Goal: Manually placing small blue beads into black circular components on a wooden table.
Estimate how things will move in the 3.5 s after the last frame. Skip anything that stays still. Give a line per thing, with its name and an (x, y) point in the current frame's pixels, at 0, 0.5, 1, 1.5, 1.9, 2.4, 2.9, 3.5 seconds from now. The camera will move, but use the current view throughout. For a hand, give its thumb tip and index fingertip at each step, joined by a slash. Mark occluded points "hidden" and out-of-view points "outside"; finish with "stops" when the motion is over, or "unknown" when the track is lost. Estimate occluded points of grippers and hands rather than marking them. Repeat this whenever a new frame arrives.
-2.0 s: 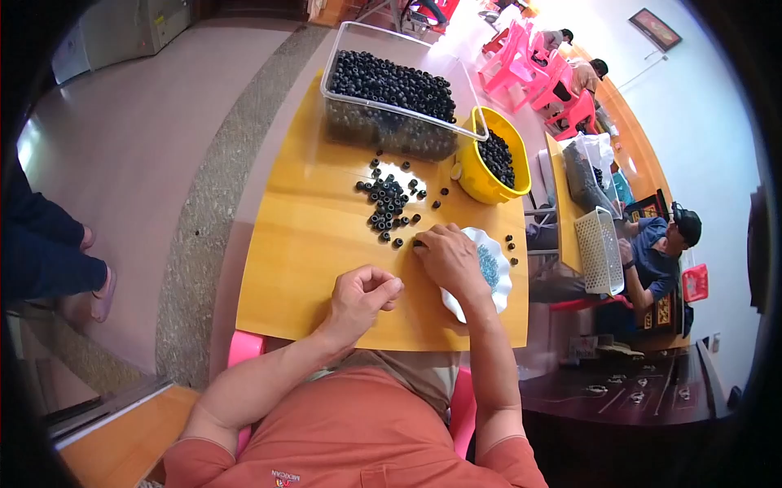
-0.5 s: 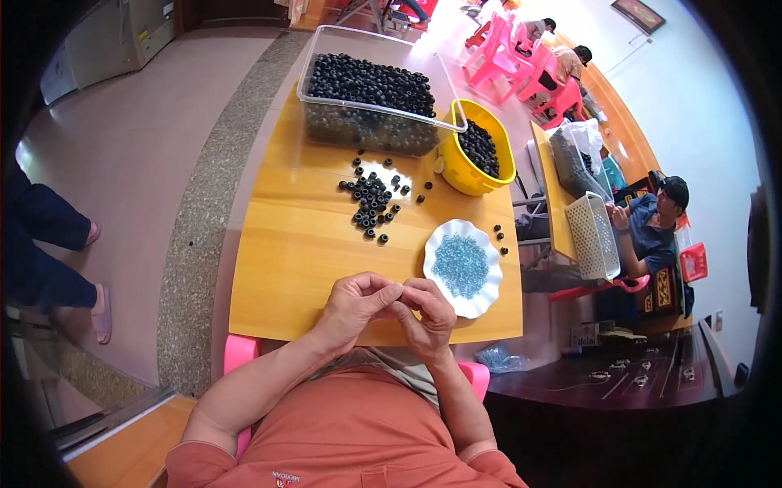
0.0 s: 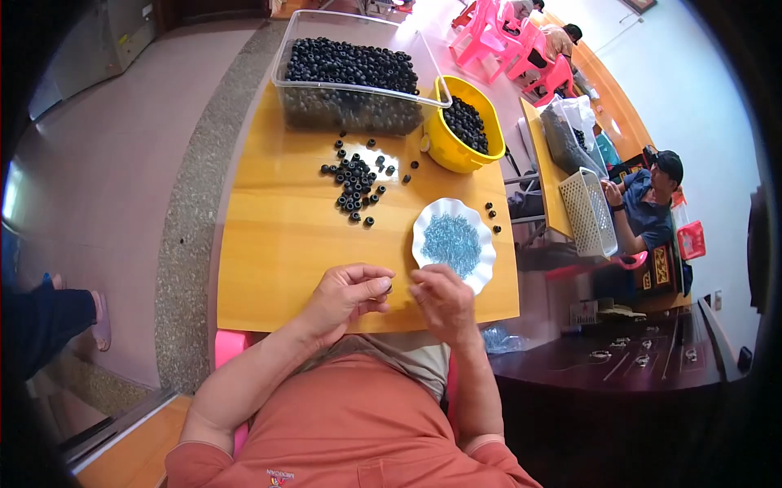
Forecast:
right hand: (417, 289)/(419, 274) (432, 277)/(440, 262) (422, 280)/(436, 263) (426, 281)/(439, 269) (426, 286)/(439, 276) (430, 288)/(437, 281) (426, 293)/(436, 281) (428, 289)/(439, 275)

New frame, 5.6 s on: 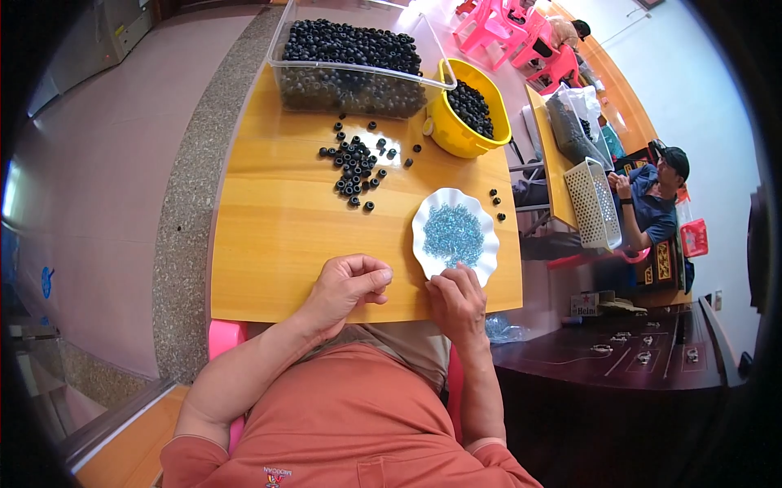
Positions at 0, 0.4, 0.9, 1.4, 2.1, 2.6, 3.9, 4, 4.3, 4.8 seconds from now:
black circular component: hidden hidden (406, 290) (404, 290) (390, 268) hidden hidden hidden (388, 245) (384, 250)
right hand: (433, 284)/(436, 279) (443, 279)/(446, 273) (410, 291)/(412, 286) (405, 295)/(405, 288) (398, 256)/(398, 246) (371, 192)/(373, 180) (396, 163)/(394, 159) (397, 163)/(395, 159) (393, 238)/(392, 235) (389, 248)/(387, 245)

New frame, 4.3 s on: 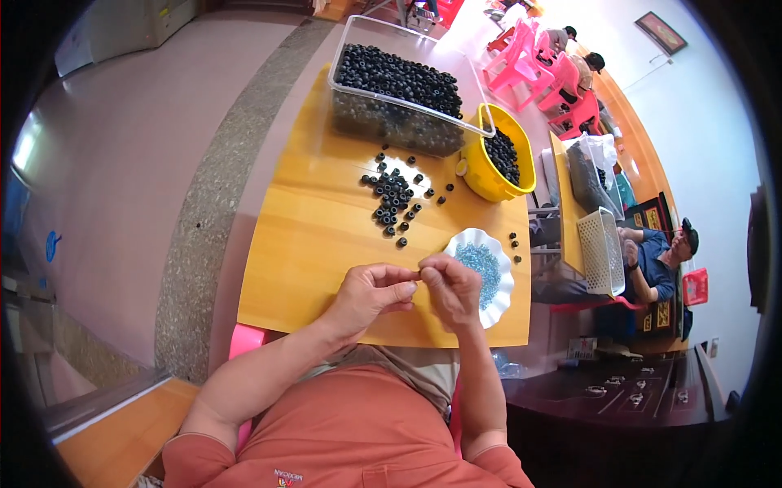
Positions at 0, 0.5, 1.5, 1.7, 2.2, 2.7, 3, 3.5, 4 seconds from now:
black circular component: (418, 276) (412, 280) (423, 286) (423, 288) (418, 293) (416, 288) (415, 287) (419, 289) (417, 293)
left hand: (410, 284)/(415, 276) (407, 284)/(413, 280) (410, 288)/(412, 285) (410, 289)/(412, 285) (413, 295)/(420, 289) (410, 294)/(415, 288) stops
right hand: (423, 271)/(422, 267) (416, 279)/(415, 276) (426, 289)/(424, 279) (426, 290)/(422, 281) (421, 296)/(421, 291) (419, 293)/(419, 285) (416, 293)/(415, 282) (420, 295)/(421, 285) (422, 296)/(423, 291)

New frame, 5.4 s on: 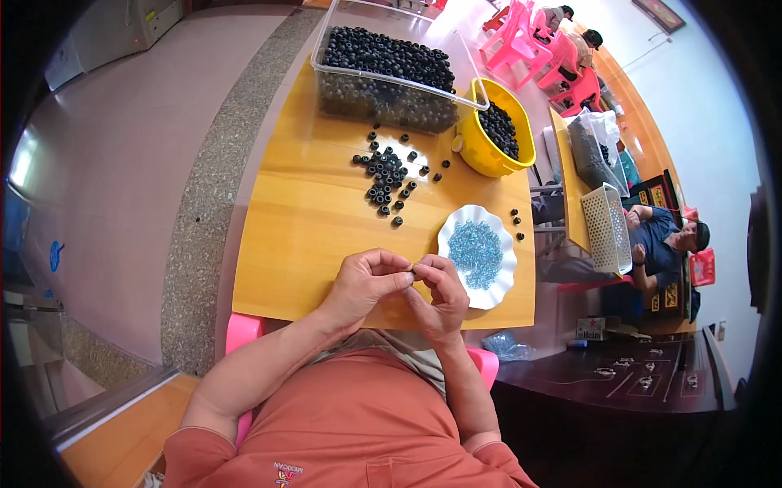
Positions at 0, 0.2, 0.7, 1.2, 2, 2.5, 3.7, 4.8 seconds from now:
black circular component: (412, 270) (410, 269) (416, 272) (415, 274) (504, 185) hidden hidden hidden
black circular component: (445, 163) (445, 163) (445, 163) (445, 163) (445, 163) (445, 163) (411, 260) hidden
left hand: (406, 275)/(408, 265) (406, 276)/(407, 266) (407, 267)/(409, 265) (406, 269)/(408, 271) (401, 265)/(402, 265) (403, 266)/(403, 266) (400, 258)/(405, 258) (409, 273)/(411, 268)
right hand: (403, 287)/(415, 270) (401, 286)/(413, 269) (408, 280)/(423, 263) (408, 282)/(424, 265) (500, 193)/(511, 181) (469, 170)/(465, 163) (407, 268)/(413, 260) (408, 285)/(416, 271)

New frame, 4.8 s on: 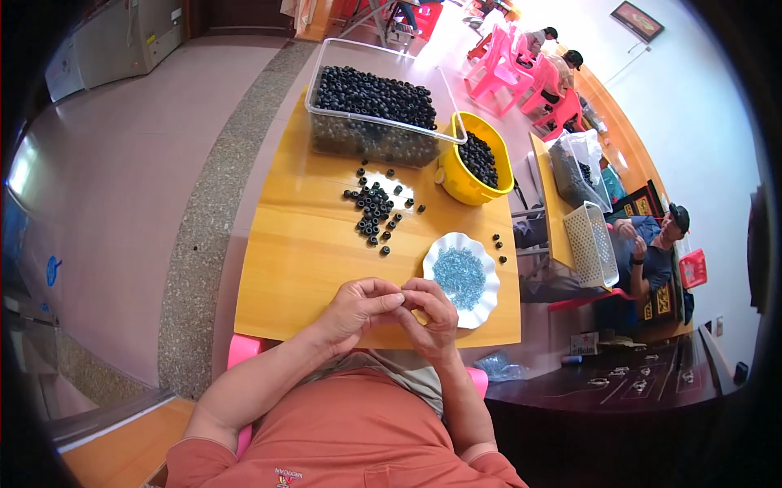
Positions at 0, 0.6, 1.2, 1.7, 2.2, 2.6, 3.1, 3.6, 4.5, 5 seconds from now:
left hand: (396, 296)/(398, 292) (399, 309)/(399, 299) (395, 296)/(397, 297) (397, 299)/(394, 299) (399, 300)/(396, 300) (399, 301)/(397, 300) (399, 305)/(398, 296) (401, 308)/(400, 300) (386, 282)/(387, 281) (389, 285)/(392, 283)
right hand: (396, 307)/(402, 294) (404, 314)/(401, 305) (399, 308)/(407, 296) (399, 311)/(403, 297) (398, 312)/(402, 300) (400, 315)/(404, 301) (402, 315)/(407, 298) (399, 316)/(402, 300) (414, 271)/(415, 260) (452, 304)/(453, 292)

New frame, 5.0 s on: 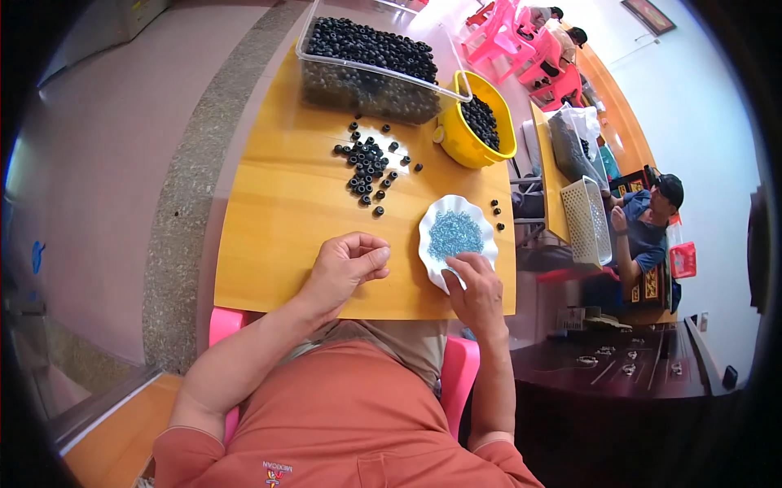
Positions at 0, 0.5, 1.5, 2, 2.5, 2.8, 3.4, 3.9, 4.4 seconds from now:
left hand: (384, 251)/(387, 249) (389, 257)/(389, 257) (394, 268)/(395, 267) (396, 271)/(396, 269) (396, 273)/(396, 271) (397, 274)/(397, 272) stops
right hand: (450, 272)/(451, 260) (449, 266)/(446, 259) (457, 258)/(456, 246) (454, 257)/(453, 252) (457, 250)/(457, 238) (456, 252)/(455, 242) (458, 254)/(457, 246) (460, 259)/(457, 252) (466, 254)/(470, 247)

